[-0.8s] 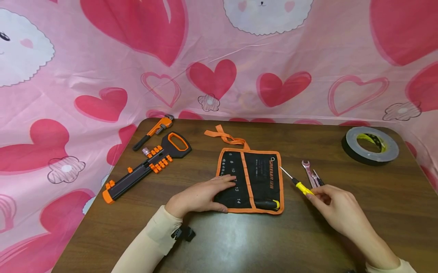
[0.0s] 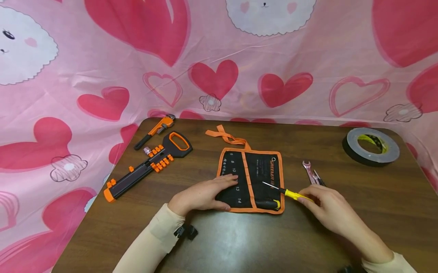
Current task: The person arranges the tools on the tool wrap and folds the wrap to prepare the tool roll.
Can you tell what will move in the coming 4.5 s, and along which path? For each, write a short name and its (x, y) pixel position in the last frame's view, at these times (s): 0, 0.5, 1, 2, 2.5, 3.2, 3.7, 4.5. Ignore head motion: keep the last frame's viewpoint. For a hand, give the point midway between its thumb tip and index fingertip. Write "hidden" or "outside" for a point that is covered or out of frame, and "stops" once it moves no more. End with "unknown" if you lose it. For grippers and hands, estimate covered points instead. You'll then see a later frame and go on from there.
yellow-handled screwdriver: (289, 193) (286, 196) (279, 195) (274, 193) (270, 192) (266, 191) (264, 191) (263, 192)
right hand: (299, 202) (295, 203) (289, 200) (282, 197) (279, 196) (275, 195) (271, 195) (270, 195)

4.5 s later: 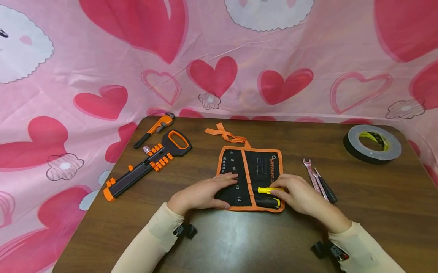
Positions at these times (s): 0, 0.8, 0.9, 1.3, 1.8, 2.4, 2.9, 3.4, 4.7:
right hand: (270, 194) (267, 192) (267, 192) (265, 191) (265, 191) (263, 191) (263, 191) (267, 190) (300, 194)

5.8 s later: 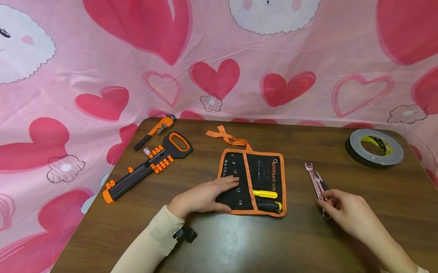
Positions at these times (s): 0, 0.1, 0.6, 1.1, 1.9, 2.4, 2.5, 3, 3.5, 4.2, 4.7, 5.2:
large silver combination wrench: (315, 184) (316, 184) (314, 186) (313, 187) (317, 183) (318, 180) (316, 178) (311, 182) (308, 181) (292, 182) (283, 184) (281, 185)
right hand: (322, 203) (323, 204) (322, 207) (326, 212) (332, 203) (337, 198) (337, 197) (335, 194) (331, 191) (313, 188) (301, 186) (296, 189)

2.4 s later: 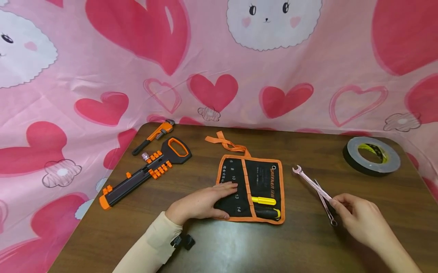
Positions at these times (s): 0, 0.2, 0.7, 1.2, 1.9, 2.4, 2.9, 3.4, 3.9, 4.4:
large silver combination wrench: (316, 187) (314, 185) (309, 188) (306, 187) (290, 188) (281, 190) (279, 191) (277, 192) (275, 191) (273, 191)
right hand: (335, 204) (336, 204) (334, 201) (329, 197) (311, 194) (299, 192) (294, 195) (291, 194) (290, 194) (288, 194)

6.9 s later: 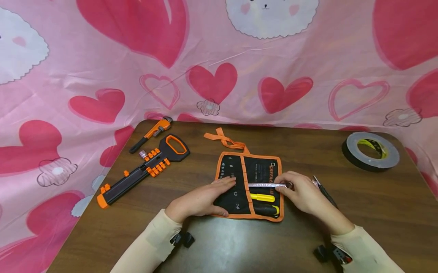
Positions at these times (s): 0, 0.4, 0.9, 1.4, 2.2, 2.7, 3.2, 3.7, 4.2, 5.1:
large silver combination wrench: (264, 185) (259, 184) (255, 184) (253, 183) stops
right hand: (275, 189) (271, 187) (268, 188) (263, 187) (271, 190) (267, 189) (263, 189) (263, 190) (267, 188) (306, 193)

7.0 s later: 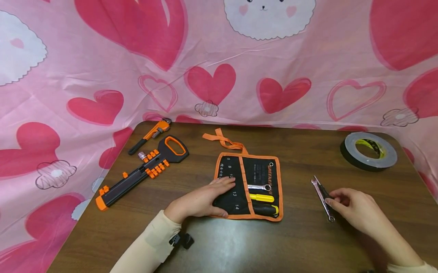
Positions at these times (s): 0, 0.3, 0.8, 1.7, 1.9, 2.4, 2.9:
black-handled screwdriver: (324, 193) (324, 192) (324, 188) (315, 184) (312, 184) (304, 181) (297, 179)
right hand: (332, 200) (332, 199) (331, 197) (322, 191) (318, 190) (310, 186) (302, 182)

